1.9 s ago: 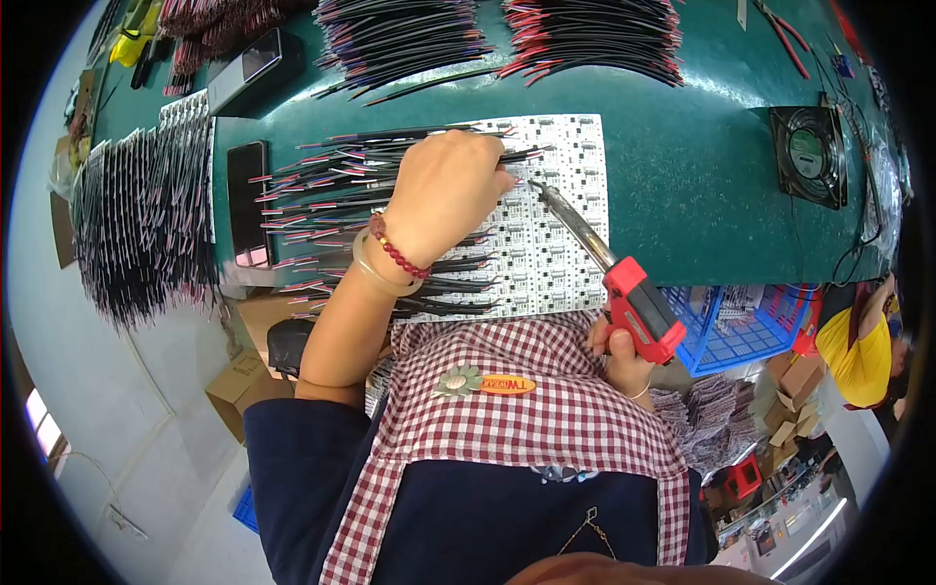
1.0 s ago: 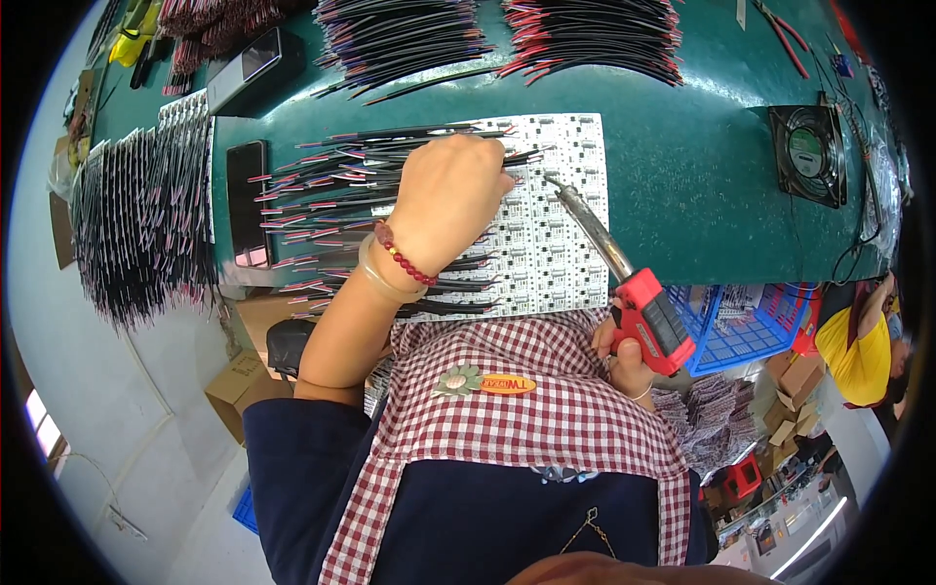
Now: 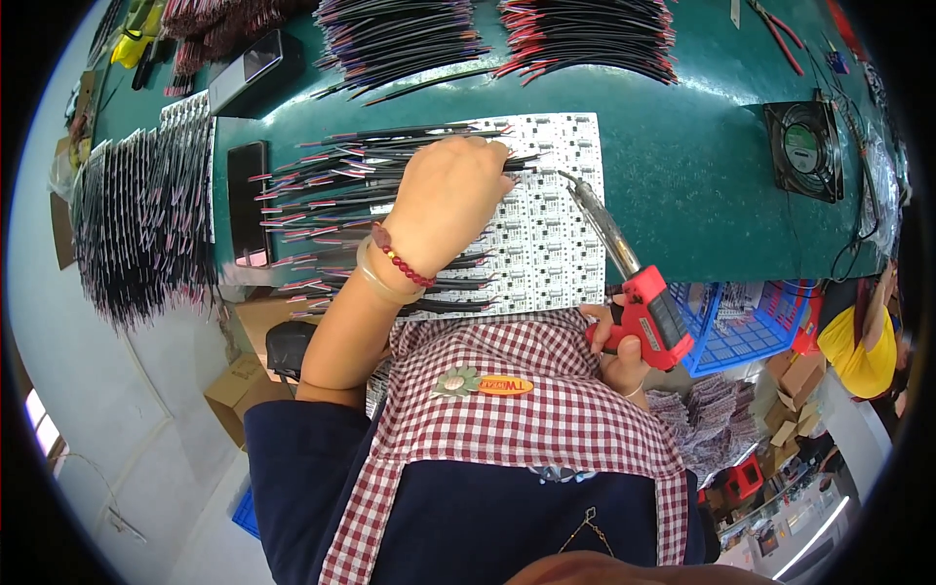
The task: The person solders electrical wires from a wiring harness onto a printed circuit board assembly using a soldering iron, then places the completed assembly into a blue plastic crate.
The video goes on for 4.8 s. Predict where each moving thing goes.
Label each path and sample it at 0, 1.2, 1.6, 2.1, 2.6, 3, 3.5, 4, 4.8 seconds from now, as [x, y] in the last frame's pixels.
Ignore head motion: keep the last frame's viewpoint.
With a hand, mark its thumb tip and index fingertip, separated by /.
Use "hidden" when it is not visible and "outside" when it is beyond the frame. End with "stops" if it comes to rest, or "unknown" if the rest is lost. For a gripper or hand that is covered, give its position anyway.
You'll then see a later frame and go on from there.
red soldering gun: [646, 295] [625, 297] [620, 296] [629, 306] [623, 305] [629, 311] [618, 304] [630, 309] [608, 312]
bunch of red-tipped black wires: [509, 162] [496, 190] [499, 188] [501, 188] stops
left hand: [503, 180]/[489, 171] [509, 201]/[480, 201] [506, 203]/[479, 206] [507, 201]/[480, 204] [505, 204]/[489, 197] stops
right hand: [631, 341]/[602, 317] [614, 343]/[593, 334] [606, 342]/[596, 299] [607, 348]/[595, 339] [604, 351]/[601, 313] [605, 351]/[596, 345] [593, 346]/[591, 334] [610, 352]/[600, 338] [585, 348]/[588, 334]

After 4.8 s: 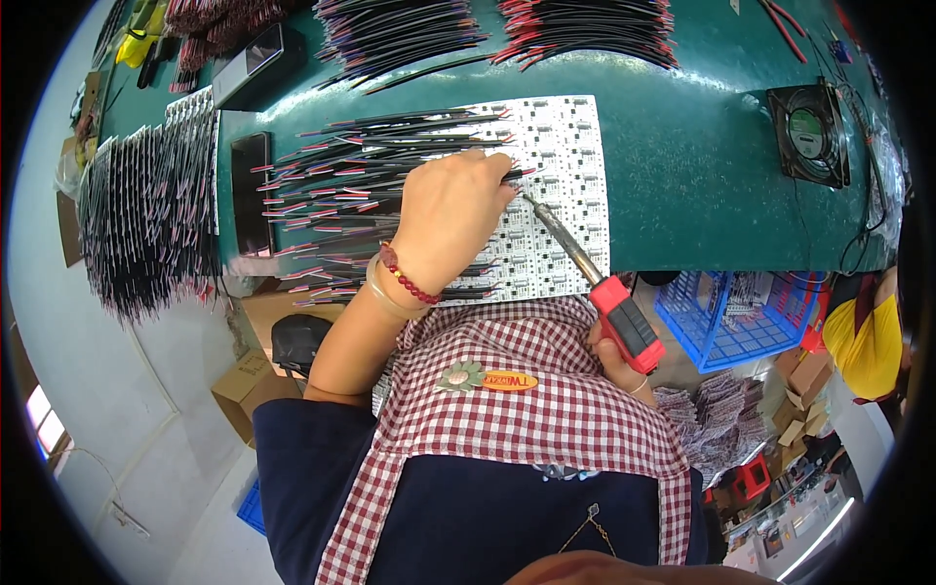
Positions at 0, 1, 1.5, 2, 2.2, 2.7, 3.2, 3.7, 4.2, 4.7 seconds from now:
red soldering gun: [614, 303] [657, 317] [630, 314] [618, 309] [619, 311] [630, 316] [629, 321] [628, 320] [633, 324] [651, 322]
bunch of red-tipped black wires: [509, 174] [506, 218] [499, 211] [497, 209] [497, 208] [504, 204] [506, 205] [507, 202] [506, 202] [487, 174]
left hand: [508, 191]/[492, 182] [501, 226]/[504, 214] [502, 219]/[488, 212] [505, 212]/[485, 211] [504, 213]/[485, 213] [506, 211]/[493, 205] [507, 213]/[498, 204] [508, 212]/[497, 203] [510, 213]/[495, 204] [480, 189]/[481, 187]
right hand: [590, 339]/[594, 325] [637, 359]/[622, 322] [606, 351]/[600, 341] [598, 345]/[597, 337] [593, 340]/[598, 335] [606, 354]/[603, 344] [601, 359]/[597, 345] [604, 359]/[599, 347] [602, 361]/[598, 352] [631, 368]/[610, 345]

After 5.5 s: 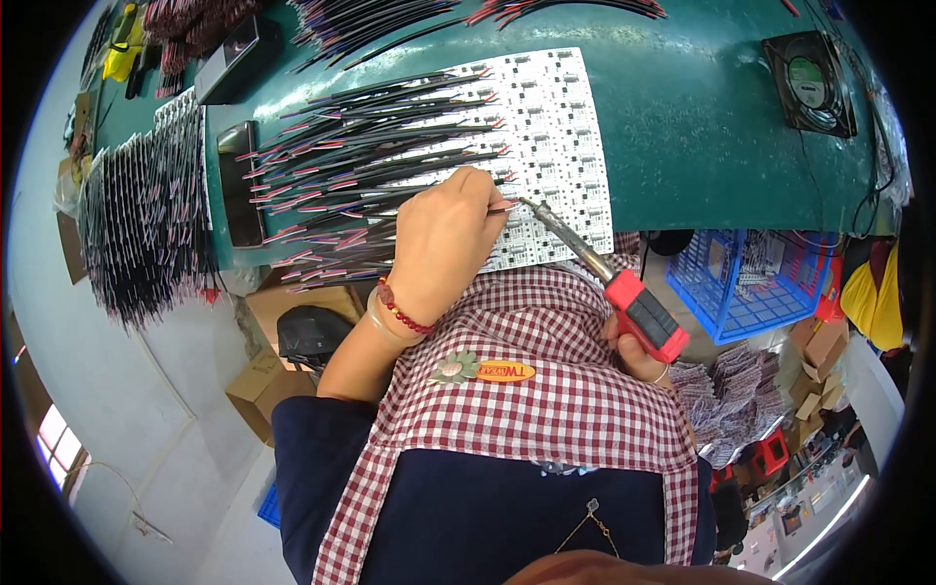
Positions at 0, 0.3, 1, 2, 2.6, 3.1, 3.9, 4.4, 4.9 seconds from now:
red soldering gun: [629, 297] [635, 301] [624, 295] [634, 304] [651, 304] [640, 312] [630, 310] [642, 315] [630, 316]
bunch of red-tipped black wires: [496, 206] [498, 205] [494, 195] [499, 193] [481, 184] [503, 220] [507, 214] stops
left hand: [500, 207]/[485, 205] [502, 207]/[487, 203] [498, 200]/[483, 195] [501, 199]/[487, 196] [479, 192]/[481, 173] [501, 225]/[491, 228] [506, 211]/[485, 225] [503, 213]/[485, 225] [506, 221]/[492, 223]
right hand: [609, 333]/[608, 327] [612, 342]/[610, 329] [602, 332]/[603, 323] [607, 339]/[604, 331] [631, 346]/[616, 326] [624, 352]/[615, 339] [614, 349]/[616, 328] [622, 356]/[616, 337] [608, 352]/[613, 338]

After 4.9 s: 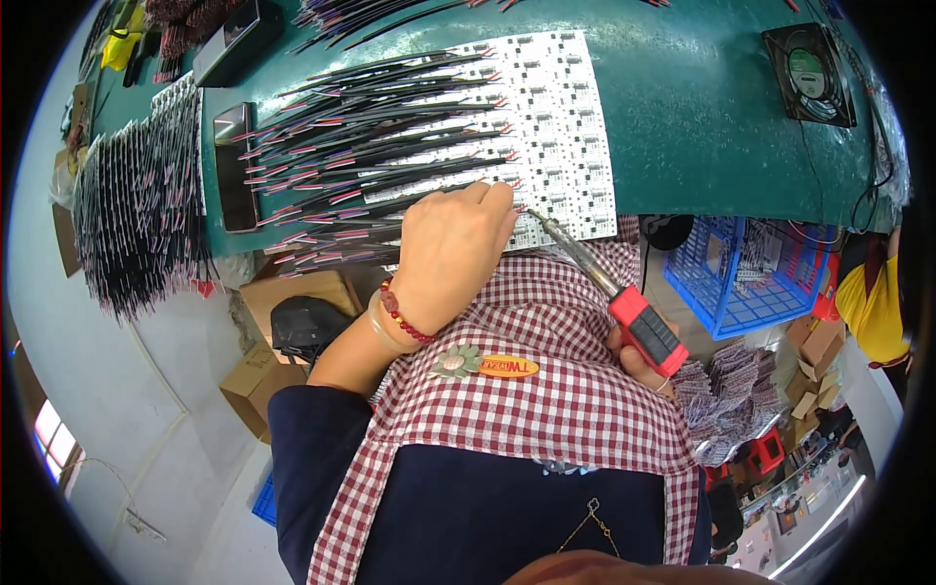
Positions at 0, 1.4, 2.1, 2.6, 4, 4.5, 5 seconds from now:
red soldering gun: [633, 312] [637, 314] [701, 300] [724, 289] [658, 289] [637, 292] [652, 294]
left hand: [511, 214]/[497, 215] [510, 213]/[501, 207] [507, 210]/[496, 204] outside [499, 208]/[491, 209] [504, 204]/[494, 208] [505, 201]/[495, 204]
right hand: [612, 348]/[616, 334] [618, 352]/[619, 334] [685, 350]/[651, 303] [709, 335]/[691, 267] [656, 335]/[630, 297] [614, 328]/[614, 320] [635, 339]/[623, 322]

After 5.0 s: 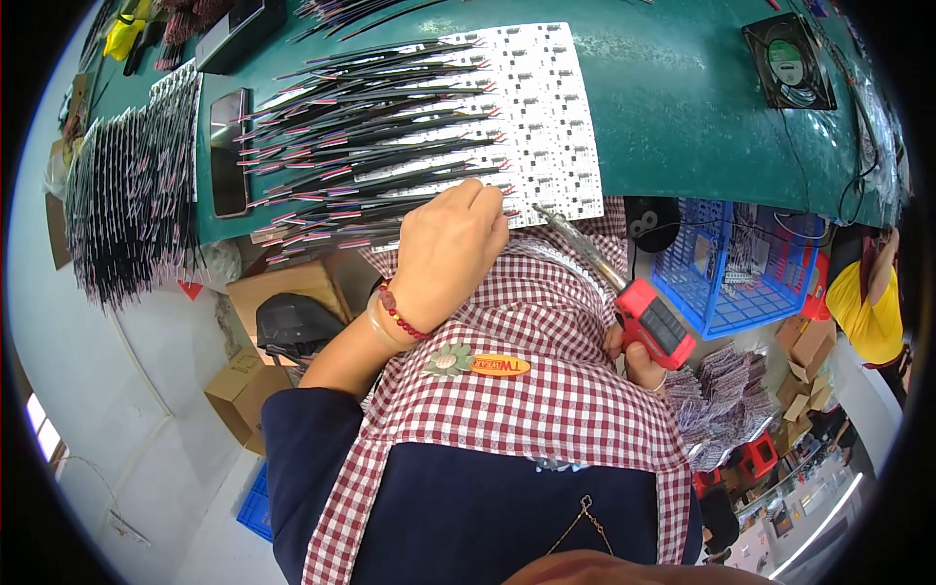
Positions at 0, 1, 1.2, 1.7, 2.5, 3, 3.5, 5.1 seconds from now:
red soldering gun: [641, 306] [626, 314] [630, 315] [629, 316] [642, 317] [729, 266] [735, 247] [732, 197]
bunch of purple-tipped black wires: hidden hidden hidden hidden hidden hidden outside [412, 36]
left hand: [496, 215]/[486, 219] [498, 216]/[490, 214] [498, 215]/[489, 214] [497, 220]/[490, 215] [497, 218]/[490, 214] outside outside [411, 47]/[400, 37]
right hand: [625, 350]/[613, 334] [600, 346]/[607, 337] [603, 348]/[608, 337] [610, 353]/[609, 342] [622, 349]/[614, 339] [721, 312]/[692, 258] [727, 292]/[703, 243] [723, 233]/[694, 194]

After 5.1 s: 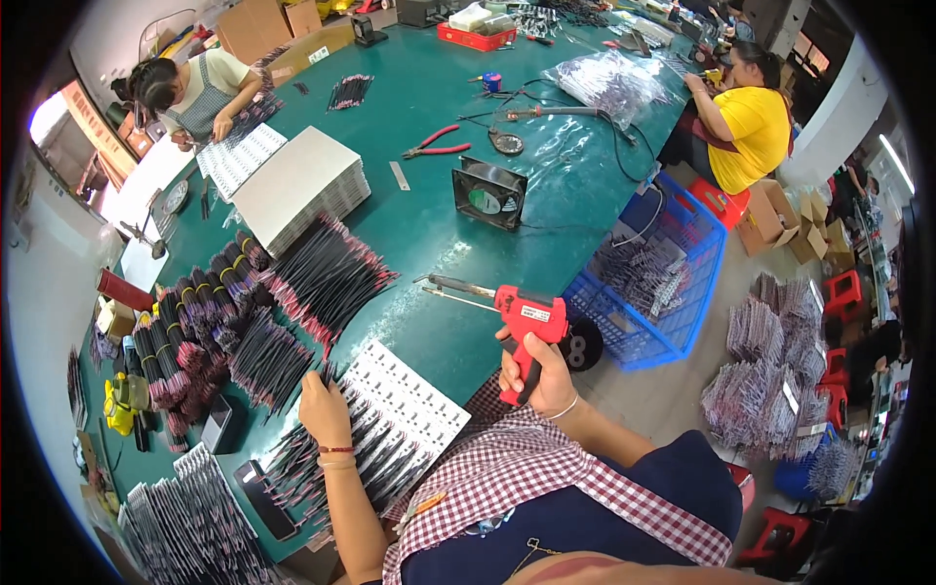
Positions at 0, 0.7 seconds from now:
red soldering gun: [518, 309] [623, 215]
bunch of purple-tipped black wires: [325, 376] [355, 375]
left hand: [329, 382]/[319, 381] [361, 380]/[351, 373]
right hand: [530, 333]/[501, 334] [636, 244]/[593, 234]

